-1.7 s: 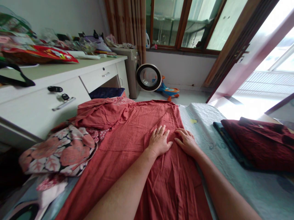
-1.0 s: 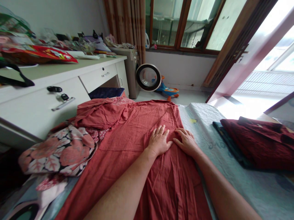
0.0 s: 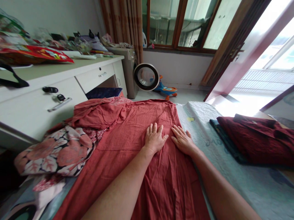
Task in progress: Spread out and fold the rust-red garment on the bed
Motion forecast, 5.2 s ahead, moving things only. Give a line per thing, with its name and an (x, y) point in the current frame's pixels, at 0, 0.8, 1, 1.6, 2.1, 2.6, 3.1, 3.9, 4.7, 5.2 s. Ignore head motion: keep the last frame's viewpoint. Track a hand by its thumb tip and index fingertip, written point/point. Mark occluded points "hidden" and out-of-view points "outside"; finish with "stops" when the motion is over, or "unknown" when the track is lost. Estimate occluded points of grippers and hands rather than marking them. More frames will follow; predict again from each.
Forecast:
left hand: (167, 135)/(162, 126) (162, 132)/(165, 127) (166, 137)/(166, 128) (169, 141)/(165, 128) (163, 137)/(165, 128) (165, 142)/(165, 128) (164, 133)/(163, 125) stops
right hand: (172, 137)/(171, 128) (175, 135)/(171, 128) (171, 135)/(171, 128) (176, 132)/(170, 128) (171, 135)/(167, 129) (175, 134)/(172, 126) (177, 127)/(176, 126) (166, 124)/(164, 119) (165, 125)/(160, 119) (163, 125)/(161, 119)

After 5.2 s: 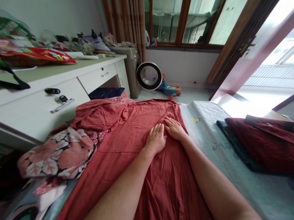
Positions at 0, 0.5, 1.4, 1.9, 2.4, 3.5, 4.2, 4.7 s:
right hand: (166, 126)/(164, 119) (168, 124)/(169, 118) (168, 126)/(162, 124) (167, 126)/(166, 119) (168, 125)/(164, 123) (166, 124)/(169, 118) (169, 119)/(171, 117) (168, 119)/(167, 117)

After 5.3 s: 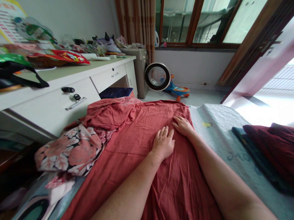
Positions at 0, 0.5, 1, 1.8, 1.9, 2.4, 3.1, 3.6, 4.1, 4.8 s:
right hand: (173, 122)/(172, 117) (173, 120)/(177, 114) (172, 121)/(170, 117) (176, 119)/(177, 115) (176, 119)/(175, 116) (173, 121)/(174, 115) (178, 118)/(182, 114) (174, 120)/(175, 114) (174, 114)/(178, 109) (175, 117)/(174, 117)

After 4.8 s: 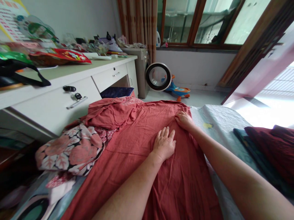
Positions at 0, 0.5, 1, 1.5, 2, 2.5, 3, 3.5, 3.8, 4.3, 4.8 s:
rust-red garment: (148, 152) (148, 153) (148, 152) (146, 153) (146, 152) (146, 154) (146, 155) (145, 155) stops
left hand: (175, 141)/(174, 130) (175, 141)/(173, 130) (175, 141)/(174, 130) (173, 138)/(173, 130) (173, 138)/(166, 128) (167, 133)/(168, 130) (161, 135)/(168, 133) (158, 134)/(164, 131) (160, 134)/(161, 132) (161, 134)/(158, 135) (162, 133)/(160, 133)
right hand: (176, 117)/(175, 117) (175, 118)/(174, 116) (174, 120)/(173, 117) (177, 137)/(174, 128) (176, 137)/(179, 128) (180, 137)/(177, 133) (184, 139)/(181, 135) (188, 142)/(181, 136) (164, 160)/(161, 147) (157, 169)/(154, 152) (158, 170)/(152, 159)

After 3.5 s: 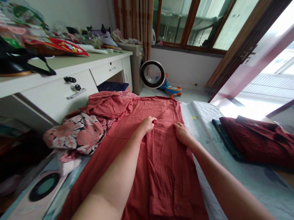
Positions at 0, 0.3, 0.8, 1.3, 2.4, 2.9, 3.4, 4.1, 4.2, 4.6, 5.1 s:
left hand: (152, 124)/(157, 121) (154, 124)/(155, 123) (155, 124)/(152, 124) (155, 123)/(154, 123) (155, 121)/(153, 123) (157, 121)/(161, 120) (158, 125)/(163, 124) (161, 126)/(164, 122) stops
right hand: (177, 129)/(172, 125) (157, 142)/(155, 133) (151, 149)/(149, 137) (152, 150)/(148, 142) (157, 142)/(156, 133) (157, 142)/(157, 133) (158, 142)/(156, 138) (160, 143)/(159, 147) (159, 143)/(159, 148) (162, 140)/(158, 137) (160, 141)/(157, 143)

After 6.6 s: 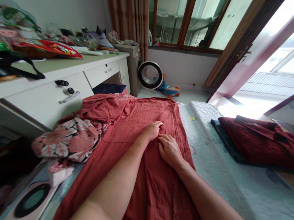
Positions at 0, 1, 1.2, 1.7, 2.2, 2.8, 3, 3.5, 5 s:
right hand: (160, 143)/(155, 140) (160, 145)/(158, 149) (159, 145)/(158, 149) (159, 145)/(158, 150) (159, 146)/(159, 152) (159, 143)/(157, 143) (159, 143)/(156, 138) (159, 142)/(156, 143) (164, 142)/(160, 136)

